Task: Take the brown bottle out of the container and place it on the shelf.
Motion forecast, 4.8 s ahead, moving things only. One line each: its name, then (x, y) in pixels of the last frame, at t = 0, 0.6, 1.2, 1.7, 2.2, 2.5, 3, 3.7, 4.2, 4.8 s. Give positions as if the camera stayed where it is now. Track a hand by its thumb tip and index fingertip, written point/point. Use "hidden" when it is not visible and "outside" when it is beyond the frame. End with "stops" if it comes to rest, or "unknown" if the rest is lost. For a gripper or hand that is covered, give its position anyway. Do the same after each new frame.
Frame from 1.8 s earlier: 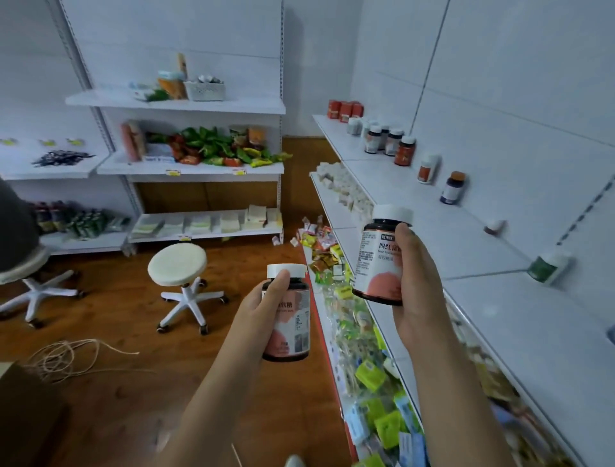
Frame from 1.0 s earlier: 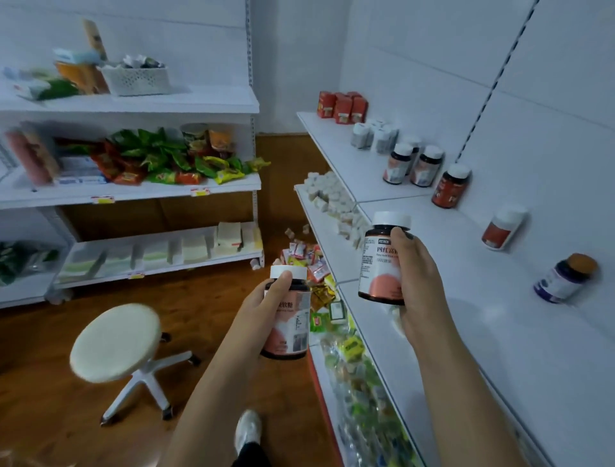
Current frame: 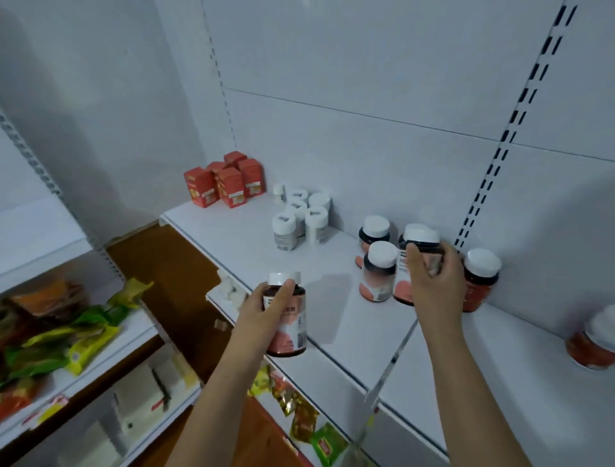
brown bottle with pink and white label: (286, 316) (347, 251) (348, 262) stops
left hand: (291, 279)/(291, 285) (355, 251)/(358, 230) (316, 339)/(327, 321) outside unknown
right hand: (408, 244)/(422, 241) (396, 274)/(437, 258) (380, 356)/(433, 364) unknown

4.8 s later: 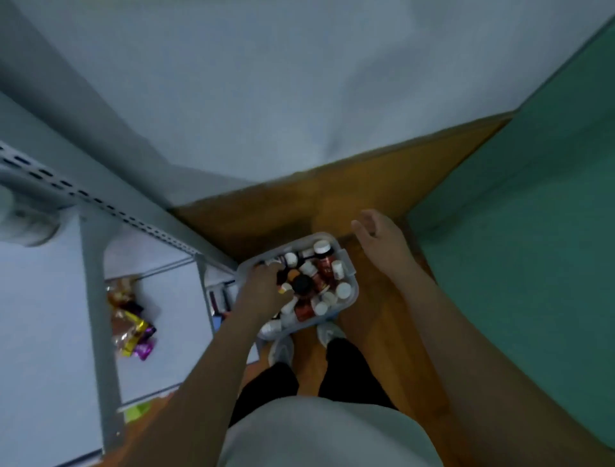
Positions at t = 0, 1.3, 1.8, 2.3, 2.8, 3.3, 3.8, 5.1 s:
brown bottle with red Fe label: (303, 286) (300, 281) (273, 321) outside hidden hidden hidden hidden
brown bottle with red Fe label: (325, 260) (325, 268) (303, 260) outside outside hidden hidden hidden
left hand: (297, 288)/(286, 276) (307, 291)/(296, 266) (276, 330)/(251, 332) outside unknown
right hand: (352, 221)/(360, 213) (329, 259)/(316, 256) (306, 272)/(308, 253) outside unknown

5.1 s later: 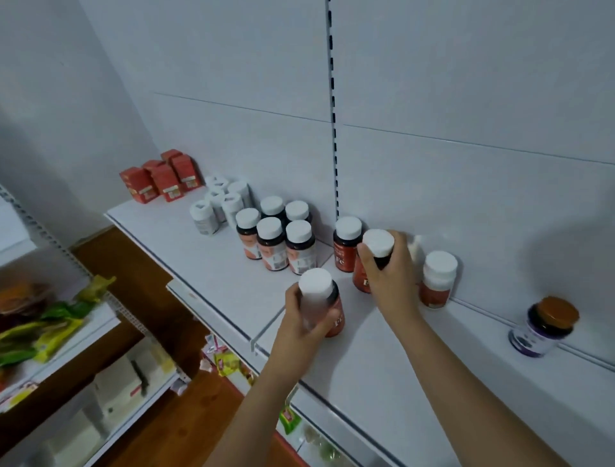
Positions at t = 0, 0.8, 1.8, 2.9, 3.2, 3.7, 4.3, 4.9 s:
brown bottle with red Fe label: (320, 302) (339, 276) stops
left hand: (339, 311)/(312, 281) (317, 325)/(316, 305) unknown
right hand: (359, 246)/(377, 238) (368, 356)/(391, 341) unknown

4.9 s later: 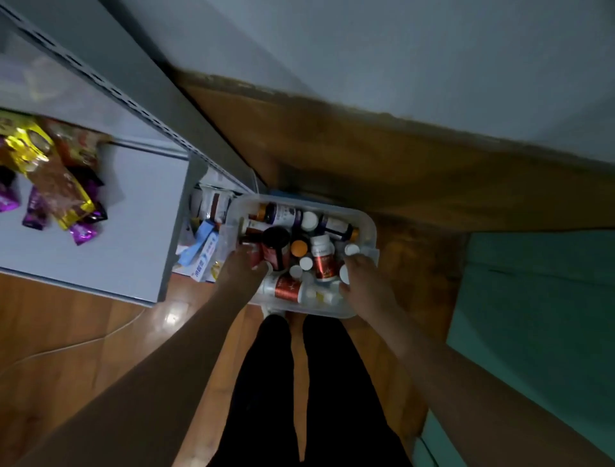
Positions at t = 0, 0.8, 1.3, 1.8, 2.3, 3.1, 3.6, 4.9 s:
brown bottle with red Fe label: (276, 247) (268, 249) (208, 310) outside hidden outside hidden outside
white bottle with red label: (323, 257) (321, 252) (308, 268) outside outside hidden hidden outside
left hand: (269, 261)/(258, 261) (288, 256)/(260, 240) (193, 326)/(182, 314) outside unknown
right hand: (338, 283)/(343, 255) (311, 268)/(333, 249) (285, 311)/(305, 288) outside unknown

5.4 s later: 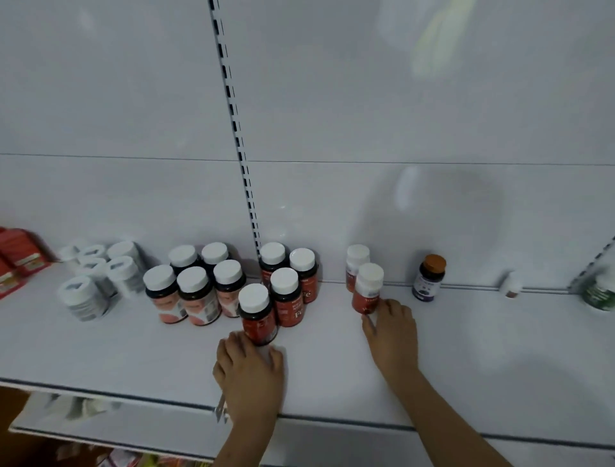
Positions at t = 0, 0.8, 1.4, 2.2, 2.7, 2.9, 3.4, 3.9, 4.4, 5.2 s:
left hand: (275, 351)/(245, 345) outside unknown
right hand: (367, 321)/(377, 316) outside unknown

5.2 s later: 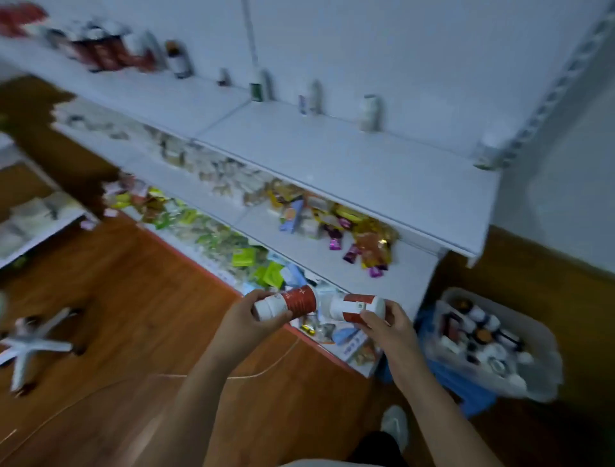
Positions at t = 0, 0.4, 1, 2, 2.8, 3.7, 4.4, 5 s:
white bottle with red label: (286, 303) (145, 249) (93, 134) (56, 47) (109, 42) (93, 37) hidden hidden
white bottle with red panel label: (357, 308) (222, 236) (147, 117) (92, 42) (136, 34) (109, 27) hidden hidden
left hand: (289, 315)/(279, 301) (162, 261)/(150, 254) (108, 154)/(97, 153) (79, 61)/(77, 56) (128, 76)/(131, 72) (80, 120)/(102, 119) (53, 272)/(98, 279) (213, 344)/(255, 352)
right hand: (358, 311)/(368, 302) (234, 238)/(237, 231) (170, 122)/(171, 128) (123, 62)/(124, 72) (161, 76)/(171, 70) (95, 112)/(115, 118) (25, 280)/(44, 301) (229, 371)/(272, 411)

